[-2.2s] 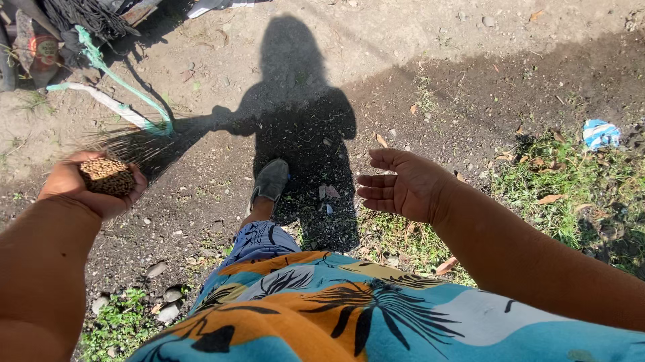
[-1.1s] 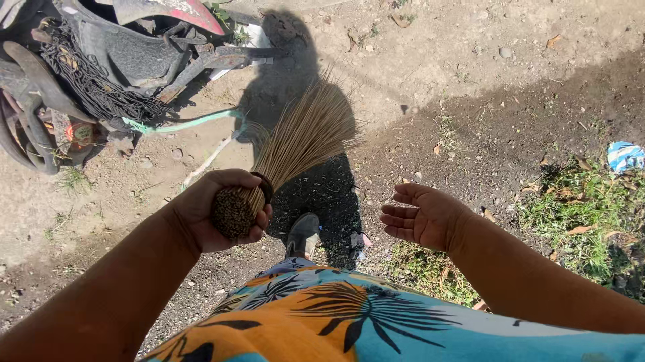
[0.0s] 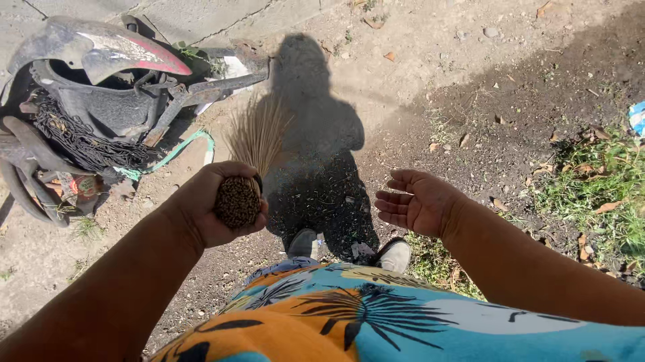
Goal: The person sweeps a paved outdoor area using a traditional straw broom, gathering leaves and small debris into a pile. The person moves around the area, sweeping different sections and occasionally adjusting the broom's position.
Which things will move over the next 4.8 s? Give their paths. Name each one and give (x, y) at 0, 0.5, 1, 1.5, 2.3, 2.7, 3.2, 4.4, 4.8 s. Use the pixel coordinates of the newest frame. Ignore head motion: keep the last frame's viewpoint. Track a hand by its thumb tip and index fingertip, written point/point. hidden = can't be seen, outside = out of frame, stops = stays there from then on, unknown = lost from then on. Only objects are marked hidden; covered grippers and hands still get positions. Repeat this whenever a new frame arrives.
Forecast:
straw broom: (250, 161) (255, 133) (248, 141) (189, 193) (202, 182) (216, 147) (183, 183) (305, 137) (217, 196)
long white paper scrap: (228, 75) (228, 75) (225, 86) (216, 116) (447, 134) (499, 138) stops
crumpled white paper scrap: hidden hidden hidden hidden hidden hidden (251, 108) (287, 87) (287, 87)
left hand: (250, 171)/(252, 182) (291, 131)/(291, 140) (261, 159)/(257, 164) (151, 262)/(151, 262) (173, 252)/(167, 240) (233, 171)/(230, 175) (150, 270)/(137, 256) (286, 155)/(287, 166) (214, 218)/(220, 229)
right hand: (394, 173)/(388, 183) (481, 191)/(473, 199) (399, 197)/(397, 202) (347, 180)/(347, 188) (356, 204)/(354, 212) (377, 193)/(374, 199) (368, 198)/(366, 205) (414, 224)/(412, 231) (394, 199)/(390, 206)

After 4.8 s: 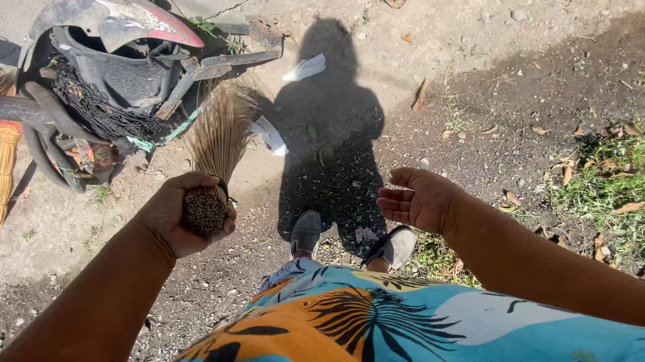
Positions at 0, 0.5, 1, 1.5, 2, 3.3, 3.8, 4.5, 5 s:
straw broom: (217, 156) (444, 150) (390, 159) (488, 116) (282, 62) outside outside outside outside
left hand: (212, 177)/(218, 189) (403, 162)/(410, 176) (412, 165)/(414, 176) (453, 115)/(462, 139) (275, 2)/(286, 6) outside outside outside outside
right hand: (395, 174)/(391, 181) (463, 181)/(454, 190) (513, 181)/(500, 188) (531, 163)/(516, 171) (555, 97)/(543, 109) outside (591, 17)/(573, 29) outside/(626, 67) outside/(622, 99)

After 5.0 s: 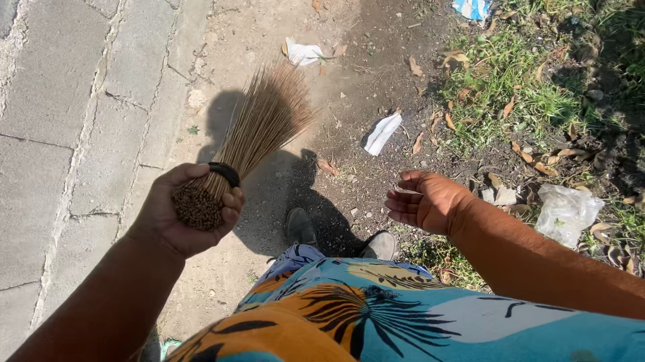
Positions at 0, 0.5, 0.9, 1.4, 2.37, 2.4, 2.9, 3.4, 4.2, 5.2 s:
straw broom: (242, 146) (329, 170) (429, 80) (487, 343) (397, 327) (400, 343) outside outside outside outside
left hand: (203, 169)/(230, 179) (320, 136)/(328, 144) (415, 132)/(418, 140) (404, 314)/(427, 274) (380, 256)/(378, 247) (383, 258)/(381, 248) (389, 240)/(384, 231) outside outside outside
right hand: (402, 176)/(397, 184) (437, 194)/(431, 199) (463, 149)/(417, 162) outside/(435, 346) outside outside outside outside outside outside

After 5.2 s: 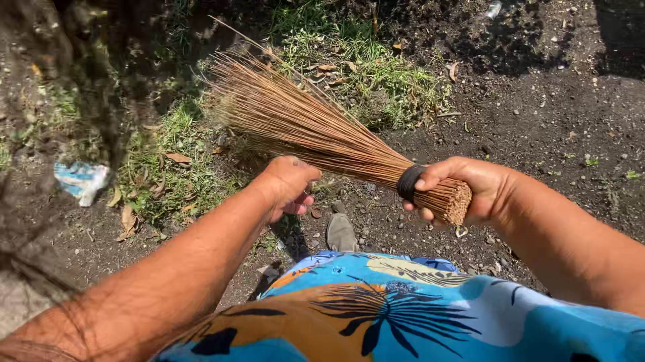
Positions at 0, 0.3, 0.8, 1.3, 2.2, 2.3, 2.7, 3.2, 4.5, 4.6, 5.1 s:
straw broom: (338, 141) (533, 140) (410, 85) (592, 36) outside outside outside outside outside outside outside
left hand: (321, 174)/(315, 175) (357, 159)/(351, 162) (357, 144)/(350, 149) (442, 86)/(432, 92) (420, 35)/(411, 47) (420, 12)/(412, 24) (328, 7)/(325, 23) outside outside outside outside
right hand: (424, 185)/(404, 191) (598, 191)/(570, 192) (457, 101)/(443, 116) outside/(617, 79) outside outside outside outside outside outside outside

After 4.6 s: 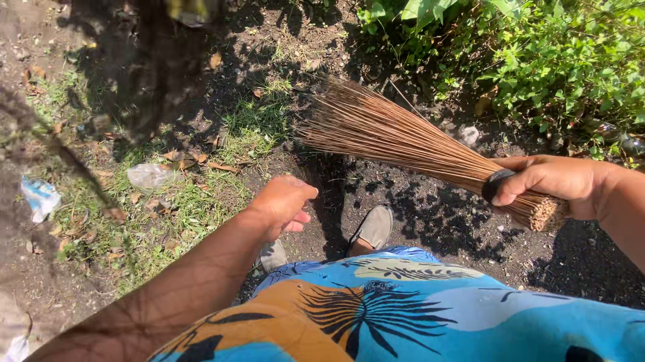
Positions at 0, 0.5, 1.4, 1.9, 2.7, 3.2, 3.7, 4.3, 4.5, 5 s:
straw broom: (428, 156) (414, 119) (267, 65) (353, 47) (293, 75) (81, 77) (283, 35) outside outside outside
left hand: (316, 192)/(312, 192) (303, 201)/(299, 202) (208, 144)/(213, 147) (210, 127)/(220, 136) (202, 122)/(211, 127) (163, 148)/(174, 159) (173, 139)/(177, 144) (159, 101)/(166, 112) (153, 101)/(159, 110) (160, 33)/(169, 48)
right hand: (498, 197)/(484, 177) (445, 145)/(442, 145) (311, 82)/(310, 95) (354, 57)/(363, 62) (298, 63)/(304, 81) (144, 66)/(149, 92) (276, 32)/(286, 41) outside/(273, 8) outside outside

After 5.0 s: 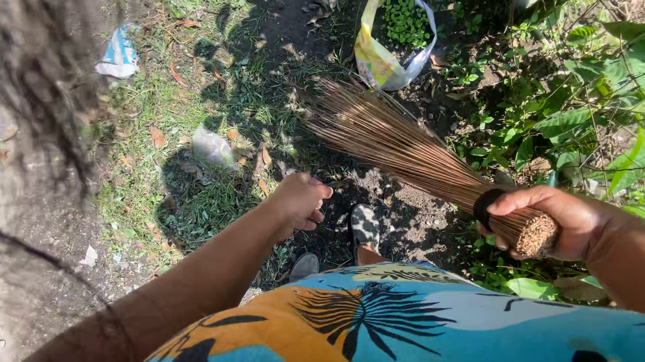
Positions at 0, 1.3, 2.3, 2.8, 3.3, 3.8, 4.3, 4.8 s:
straw broom: (428, 163) (457, 145) (391, 110) (341, 184) (336, 167) outside (283, 154) (324, 214)
left hand: (330, 191)/(324, 191) (300, 220)/(298, 225) (304, 213)/(299, 216) (291, 259)/(289, 257) outside outside outside outside
right hand: (494, 209)/(482, 220) (529, 151)/(509, 173) (412, 67)/(394, 98) (382, 163)/(373, 192) (364, 193)/(364, 195) (323, 336)/(332, 346) (312, 198)/(314, 192) (333, 190)/(337, 203)

